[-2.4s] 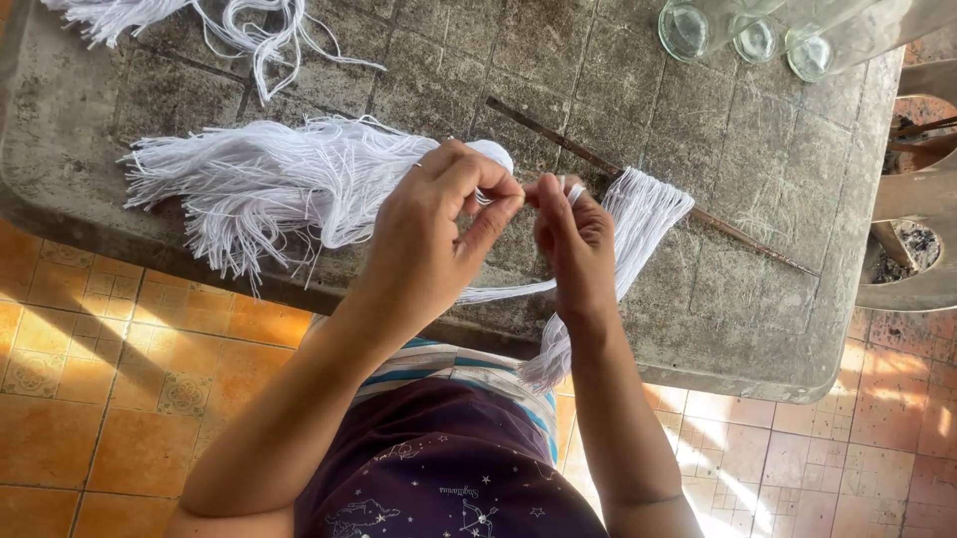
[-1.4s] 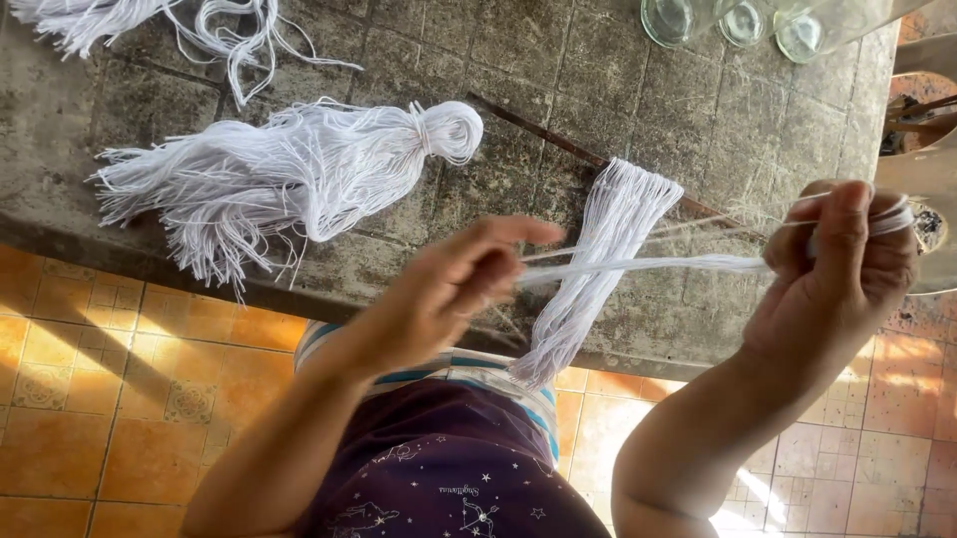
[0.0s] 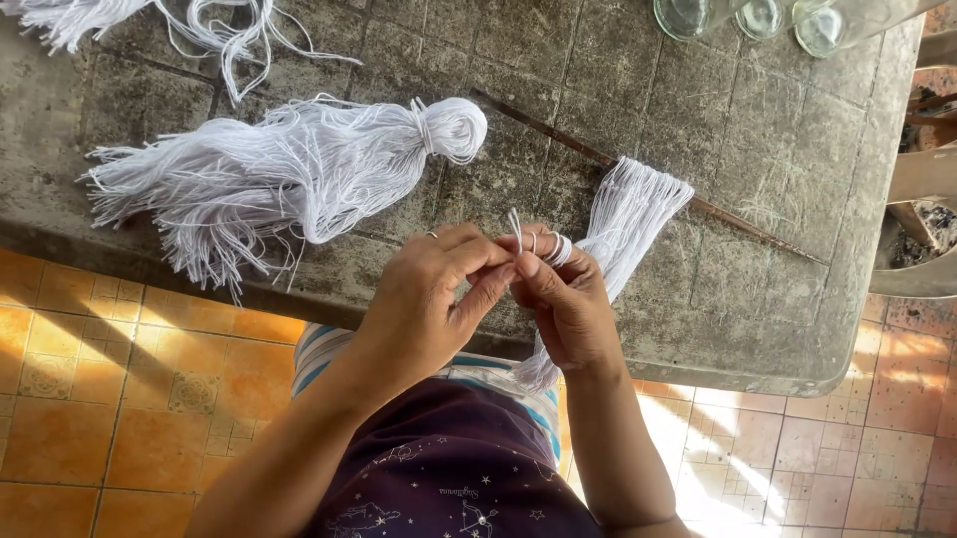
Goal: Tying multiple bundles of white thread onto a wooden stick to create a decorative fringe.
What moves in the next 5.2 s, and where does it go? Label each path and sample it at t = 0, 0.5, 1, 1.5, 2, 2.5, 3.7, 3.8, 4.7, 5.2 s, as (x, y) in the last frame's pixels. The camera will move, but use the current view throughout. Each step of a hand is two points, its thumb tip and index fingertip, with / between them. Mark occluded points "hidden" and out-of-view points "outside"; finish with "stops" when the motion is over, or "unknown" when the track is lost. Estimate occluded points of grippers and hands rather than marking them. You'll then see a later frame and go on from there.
small bunch of white threads: (550, 250) (557, 245) (582, 228) (580, 240) (555, 266) (545, 269) (535, 277) (537, 279) (542, 266) (542, 240)
left hand: (513, 262)/(510, 273) (481, 264)/(487, 284) (462, 224)/(461, 217) (507, 315)/(518, 320) (519, 261)/(523, 250) (518, 241)/(513, 241) (481, 219)/(483, 227) (488, 222)/(488, 231) (500, 247)/(488, 246) (530, 258)/(543, 230)
right hand: (525, 254)/(509, 244) (628, 204)/(614, 200) (550, 241)/(587, 214) (514, 256)/(522, 250) (544, 262)/(551, 250) (537, 264)/(544, 253) (536, 243)/(513, 230) (528, 245)/(515, 235) (521, 251)/(524, 251) (600, 210)/(516, 164)

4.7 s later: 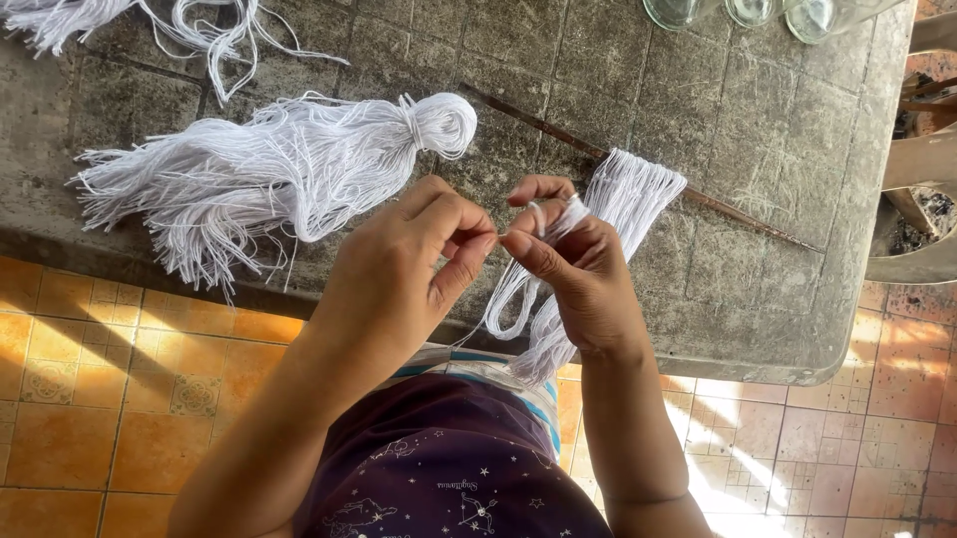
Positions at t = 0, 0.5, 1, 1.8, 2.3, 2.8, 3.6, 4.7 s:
small bunch of white threads: (531, 257) (531, 231) (602, 244) (545, 203) (524, 206) (642, 250) (557, 235) (540, 235)
left hand: (489, 239)/(477, 238) (519, 250)/(532, 221) (460, 367)/(436, 372) (404, 132)/(415, 124) (404, 132)/(414, 128) (434, 161)/(482, 130) (491, 266)/(505, 258) (481, 277)/(484, 282)
right hand: (510, 242)/(513, 243) (586, 199)/(504, 156) (703, 140)/(681, 128) (533, 124)/(524, 134) (483, 116)/(486, 133) (582, 285)/(653, 296) (543, 258)/(540, 288) (503, 235)/(487, 230)

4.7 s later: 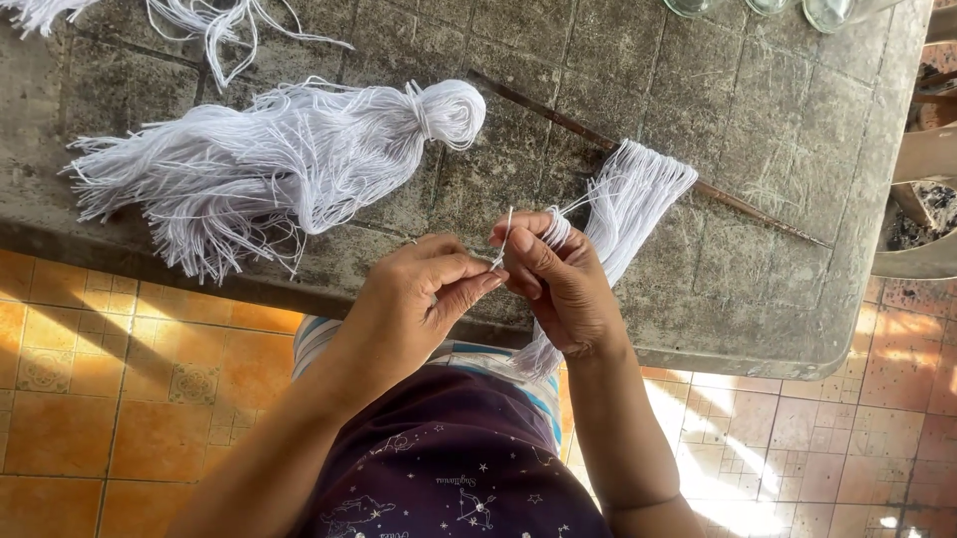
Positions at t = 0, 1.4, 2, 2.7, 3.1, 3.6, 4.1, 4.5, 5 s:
small bunch of white threads: (555, 232) (533, 248) (527, 250) (655, 239) (596, 252) (611, 223) (582, 194) (589, 231) (572, 198)
left hand: (494, 275)/(497, 280) (505, 289)/(495, 260) (490, 280)/(477, 272) (410, 249)/(410, 219) (344, 194)/(340, 187) (485, 222)/(463, 238) (471, 269)/(490, 257) (481, 239)/(477, 228) (472, 249)/(471, 242)
right hand: (516, 231)/(498, 225) (500, 262)/(495, 241) (496, 257)/(479, 258) (768, 191)/(763, 178) (592, 235)/(596, 242) (550, 226)/(567, 181) (531, 202)/(550, 188) (737, 146)/(689, 161) (479, 239)/(489, 194)

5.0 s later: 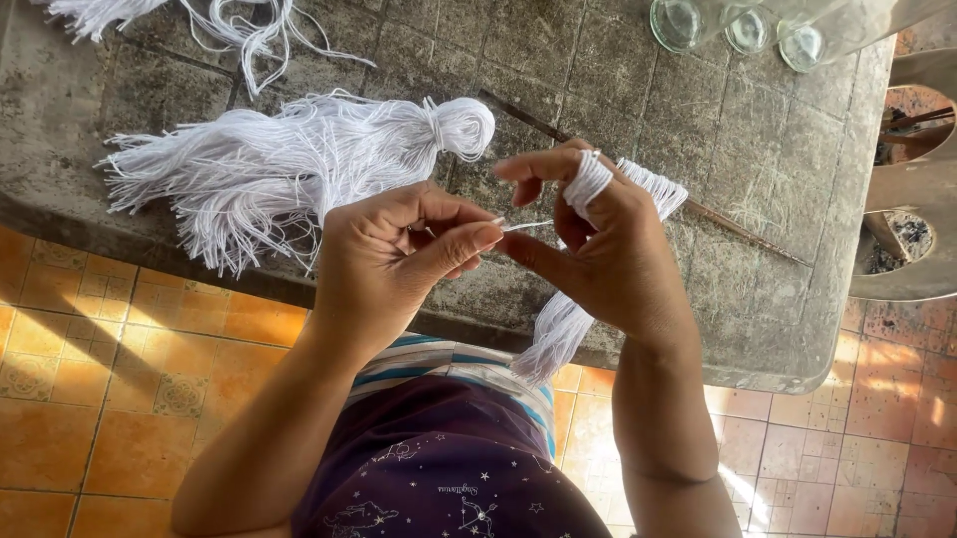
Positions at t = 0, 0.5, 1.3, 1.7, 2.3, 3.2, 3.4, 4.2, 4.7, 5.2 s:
small bunch of white threads: (583, 194) (597, 208) (612, 216) (622, 225) (608, 232) (577, 228) (582, 229) (612, 225) (608, 233) (604, 234)
left hand: (493, 237)/(491, 232) (490, 277)/(494, 284) (558, 285)/(560, 283) (588, 237)/(574, 234) (571, 210)/(579, 204) (540, 177)/(545, 184) (534, 170)/(540, 178) (563, 178)/(556, 193) (556, 180)/(551, 190) (552, 178)/(547, 189)
right hand: (497, 232)/(509, 189) (514, 236)/(518, 225) (575, 221)/(590, 215) (592, 216)/(595, 207) (579, 224)/(577, 221) (567, 210)/(555, 207) (558, 206)/(551, 208) (554, 205)/(559, 193) (582, 192)/(579, 184) (581, 188)/(583, 187)

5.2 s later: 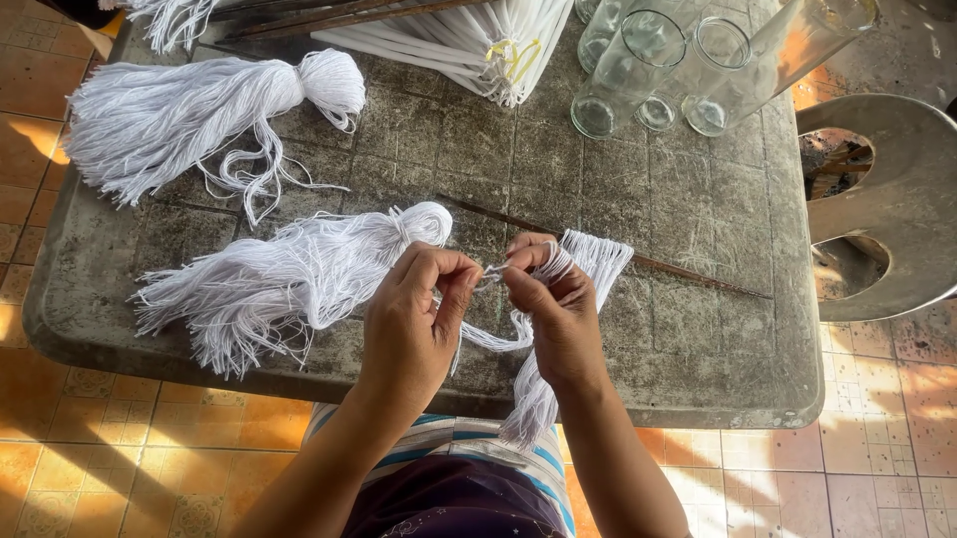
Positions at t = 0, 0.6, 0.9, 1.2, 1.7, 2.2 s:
small bunch of white threads: (526, 306) (505, 299) (490, 302) (503, 296) (565, 289) (580, 336)
left hand: (471, 269)/(472, 277) (460, 267)/(460, 276) (470, 280)/(463, 271) (521, 316)/(530, 327) (475, 344)/(477, 367) (442, 319)/(448, 308)
right hand: (502, 272)/(506, 270) (473, 292)/(484, 298) (449, 322)/(448, 323) (494, 283)/(454, 271) (686, 225)/(665, 206) (823, 321)/(767, 256)

